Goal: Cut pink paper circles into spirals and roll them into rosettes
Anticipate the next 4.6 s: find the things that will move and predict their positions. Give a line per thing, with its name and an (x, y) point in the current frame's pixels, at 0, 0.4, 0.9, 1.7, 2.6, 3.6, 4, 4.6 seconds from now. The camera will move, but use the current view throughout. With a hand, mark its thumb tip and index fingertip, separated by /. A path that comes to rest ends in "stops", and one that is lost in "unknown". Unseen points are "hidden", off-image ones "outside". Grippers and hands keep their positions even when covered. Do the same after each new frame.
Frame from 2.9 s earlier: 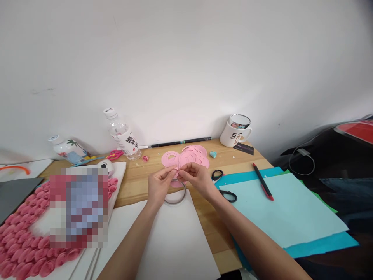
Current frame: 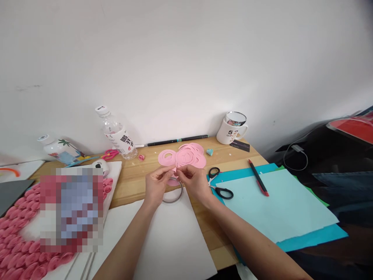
small pink paper rosette: (175, 170) (176, 171) (176, 170) (173, 170) (167, 167) (174, 170) (176, 170) (173, 172)
left hand: (175, 171)/(175, 167) (176, 172)/(177, 168) (176, 172)/(177, 168) (174, 170)/(172, 166) (167, 167)/(168, 164) (174, 170)/(175, 167) (176, 171)/(176, 168) (175, 171)/(173, 170)

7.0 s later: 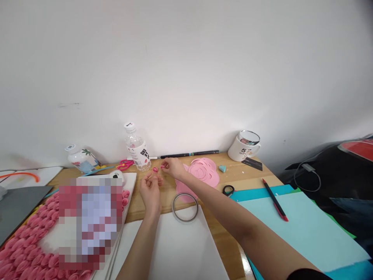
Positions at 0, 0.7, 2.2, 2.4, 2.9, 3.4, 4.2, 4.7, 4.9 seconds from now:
pink paper spiral: (201, 170) (201, 170) (195, 168) (188, 176) (180, 184) (187, 189) (185, 196) (190, 208) (190, 208)
left hand: (157, 176)/(153, 173) (177, 184)/(174, 187) (185, 185)/(182, 183) (182, 182)/(177, 169) (180, 181)/(175, 172) (184, 181)/(190, 186) (184, 182)/(183, 184) stops
right hand: (163, 169)/(162, 167) (227, 193)/(222, 195) (200, 167)/(199, 165) (195, 174)/(192, 168) (194, 185)/(187, 175) (191, 179)/(191, 187) (190, 184)/(186, 185) (190, 177)/(185, 184) (188, 181)/(184, 183)

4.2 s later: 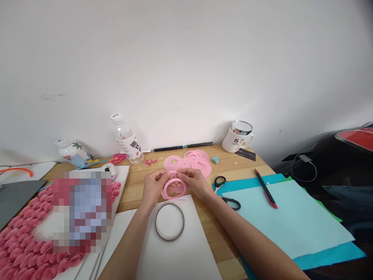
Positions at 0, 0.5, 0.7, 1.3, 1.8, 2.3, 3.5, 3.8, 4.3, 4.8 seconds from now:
pink paper spiral: (174, 187) (178, 198) stops
right hand: (179, 175)/(176, 176) (178, 168)/(174, 175) (176, 172)/(174, 175) (177, 176)/(173, 176) (177, 175)/(173, 177) (177, 175)/(173, 177) (178, 175)/(175, 167) stops

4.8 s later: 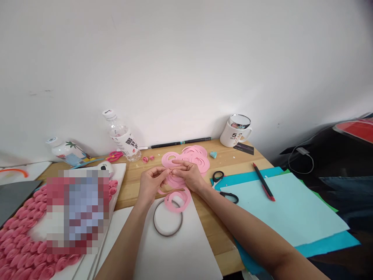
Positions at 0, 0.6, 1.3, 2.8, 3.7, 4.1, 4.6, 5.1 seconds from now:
left hand: (171, 170)/(169, 173) (171, 171)/(170, 172) (173, 172)/(172, 174) (178, 177)/(179, 183) (181, 175)/(179, 186) (184, 179)/(187, 176) (180, 174)/(181, 183) (178, 175)/(178, 184)
right hand: (174, 173)/(173, 162) (174, 174)/(173, 162) (177, 174)/(177, 166) (177, 182)/(183, 175) (180, 181)/(180, 177) (186, 176)/(180, 173) (189, 169)/(188, 162) (188, 170)/(189, 169)

